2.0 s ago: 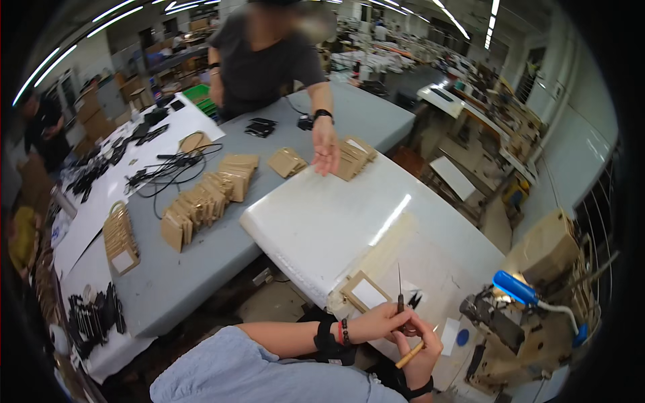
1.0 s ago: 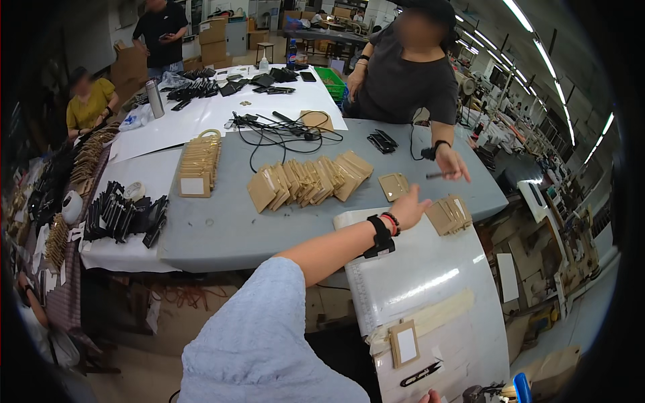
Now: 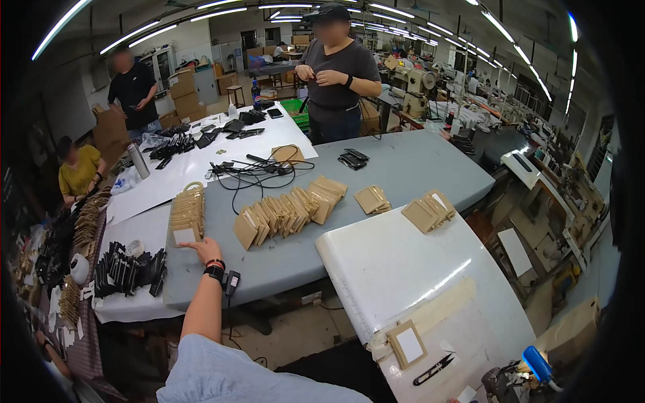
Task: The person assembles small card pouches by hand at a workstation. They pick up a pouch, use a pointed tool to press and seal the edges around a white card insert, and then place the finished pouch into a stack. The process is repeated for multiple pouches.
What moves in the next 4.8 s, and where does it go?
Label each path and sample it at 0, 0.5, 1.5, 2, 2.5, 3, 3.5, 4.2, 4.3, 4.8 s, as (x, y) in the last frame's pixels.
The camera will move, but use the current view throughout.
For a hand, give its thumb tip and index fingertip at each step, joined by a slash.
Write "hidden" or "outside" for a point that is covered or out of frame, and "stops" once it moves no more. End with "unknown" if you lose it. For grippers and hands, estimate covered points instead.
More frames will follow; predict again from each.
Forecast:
left hand: (205, 239)/(177, 243) (206, 241)/(178, 238) (209, 241)/(188, 233) (276, 223)/(268, 202) (340, 365)/(495, 385) (380, 368)/(497, 379) (382, 373)/(509, 368) (403, 376)/(523, 376) (408, 372)/(529, 377) (394, 346)/(512, 369)

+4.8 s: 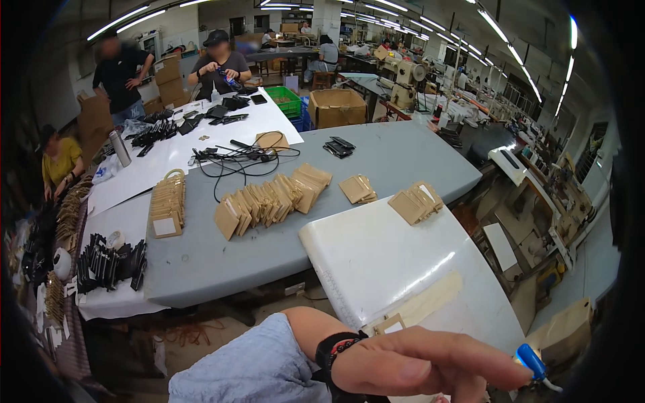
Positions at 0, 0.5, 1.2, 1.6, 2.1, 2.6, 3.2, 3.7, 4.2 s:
wooden-handled awl: hidden hidden hidden outside outside outside outside outside (445, 400)
tan card pouch with white insert: (390, 326) (390, 326) (390, 326) (390, 326) (390, 326) (390, 326) (472, 335) (461, 348) (477, 364)
left hand: (400, 357)/(521, 373) (425, 380)/(536, 399) unknown
right hand: (439, 402)/(441, 400) (439, 402)/(440, 399) outside/(438, 401) outside/(438, 402) outside outside outside outside (438, 387)/(433, 380)

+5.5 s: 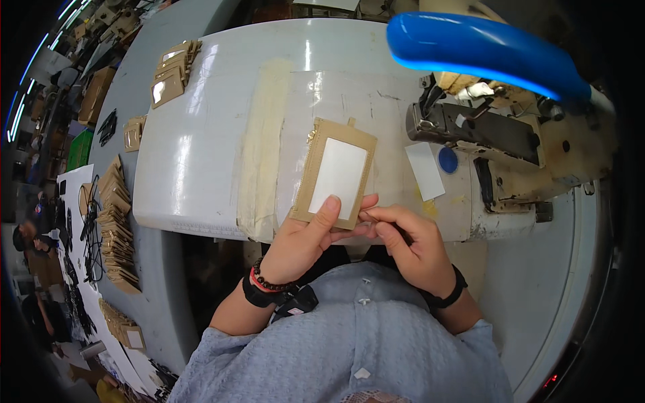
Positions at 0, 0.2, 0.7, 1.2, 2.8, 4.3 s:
wooden-handled awl: (375, 224) (386, 207) (410, 210) (385, 191) (387, 202) (369, 212)
tan card pouch with white insert: (336, 173) (340, 170) (351, 177) (364, 262) (333, 166) (333, 186)
left hand: (330, 195)/(357, 182) (335, 188)/(362, 179) (345, 193)/(368, 181) (350, 276)/(369, 248) (320, 180)/(327, 191) (320, 209)/(333, 208)
right hand: (381, 223)/(368, 211) (389, 207)/(369, 204) (420, 171)/(402, 164) (408, 157)/(393, 150) (379, 205)/(376, 195) (372, 214)/(362, 217)

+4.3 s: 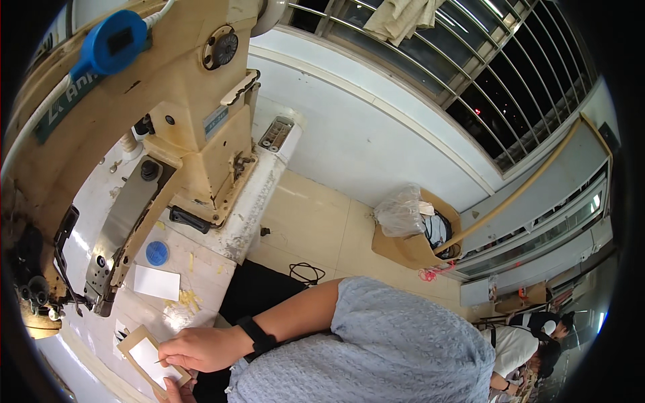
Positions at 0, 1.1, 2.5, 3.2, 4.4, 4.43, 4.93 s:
wooden-handled awl: (169, 360) (206, 356) (188, 339) (174, 338) (186, 364) (186, 363) (195, 366)
tan card pouch with white insert: (153, 361) (147, 372) (144, 356) (138, 356) (146, 368) (145, 368) (152, 367)
left hand: (167, 381)/(171, 368) (161, 386)/(156, 365) (157, 368)/(156, 350) (151, 369)/(149, 350) (162, 382)/(157, 363) (163, 382)/(158, 364) (167, 379)/(162, 360)
right hand: (170, 360)/(173, 365) (178, 343)/(178, 356) (171, 334)/(170, 343) (162, 334)/(164, 345) (187, 359)/(168, 364) (188, 359)/(169, 364) (198, 361)/(177, 367)

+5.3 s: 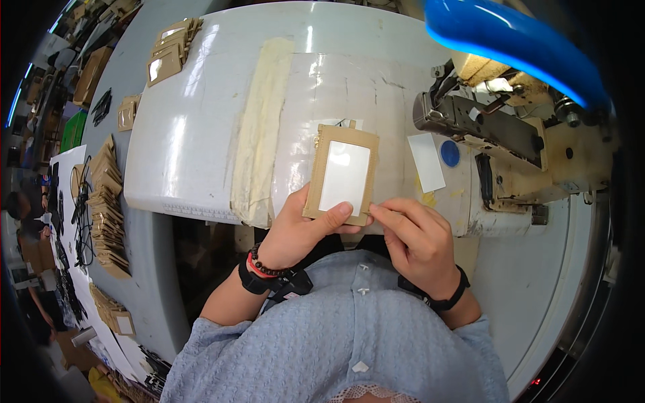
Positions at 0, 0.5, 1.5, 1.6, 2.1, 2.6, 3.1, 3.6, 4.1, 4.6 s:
wooden-handled awl: (388, 228) (391, 221) (387, 216) (387, 217) (387, 221) (387, 220) (390, 211) (389, 211) (390, 212) (383, 224)
tan card pouch with white insert: (343, 175) (345, 169) (347, 164) (348, 164) (349, 167) (349, 165) (336, 159) (335, 159) (336, 161) (344, 167)
left hand: (348, 204)/(354, 185) (350, 196)/(356, 179) (349, 191)/(358, 183) (349, 192)/(358, 186) (350, 195)/(359, 188) (349, 194)/(357, 188) (341, 187)/(351, 175) (343, 189)/(349, 184) (344, 192)/(351, 183) (347, 197)/(354, 192)
right hand: (391, 228)/(379, 208) (392, 220)/(381, 202) (361, 227)/(377, 208) (361, 228)/(379, 212) (361, 230)/(382, 219) (364, 226)/(383, 215) (383, 209)/(382, 198) (381, 208)/(380, 198) (373, 213)/(379, 207) (359, 230)/(387, 224)

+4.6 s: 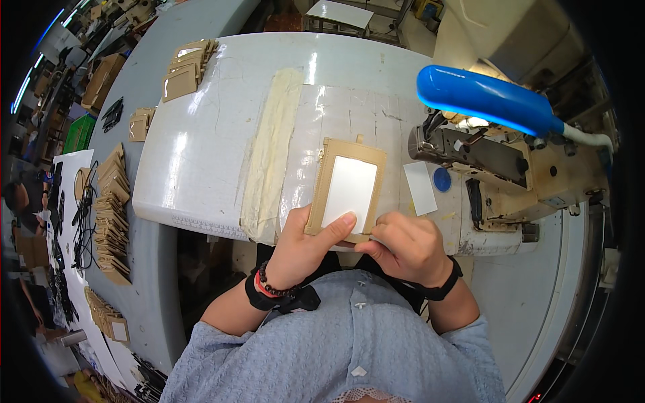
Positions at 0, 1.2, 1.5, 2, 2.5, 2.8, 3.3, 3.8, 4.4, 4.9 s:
wooden-handled awl: (381, 241) (383, 236) (383, 236) (385, 235) (383, 240) (382, 242) (383, 243) (391, 236) (392, 232) (403, 222)
tan card pouch with white insert: (348, 190) (338, 187) (338, 187) (338, 186) (342, 189) (343, 190) (345, 190) (341, 190) (332, 185) (316, 175)
left hand: (350, 217)/(355, 214) (344, 211)/(350, 203) (346, 210)/(352, 205) (344, 210)/(349, 206) (349, 217)/(351, 211) (347, 217)/(351, 213) (348, 218)/(353, 213) (346, 217)/(353, 211) (341, 210)/(351, 203) (323, 207)/(343, 203)
right hand: (360, 247)/(384, 241) (380, 235)/(377, 223) (380, 236)/(378, 224) (372, 234)/(378, 230) (360, 244)/(379, 238) (361, 245)/(380, 240) (361, 248)/(382, 242) (376, 235)/(379, 237) (392, 232)/(386, 221) (387, 231)/(385, 208)

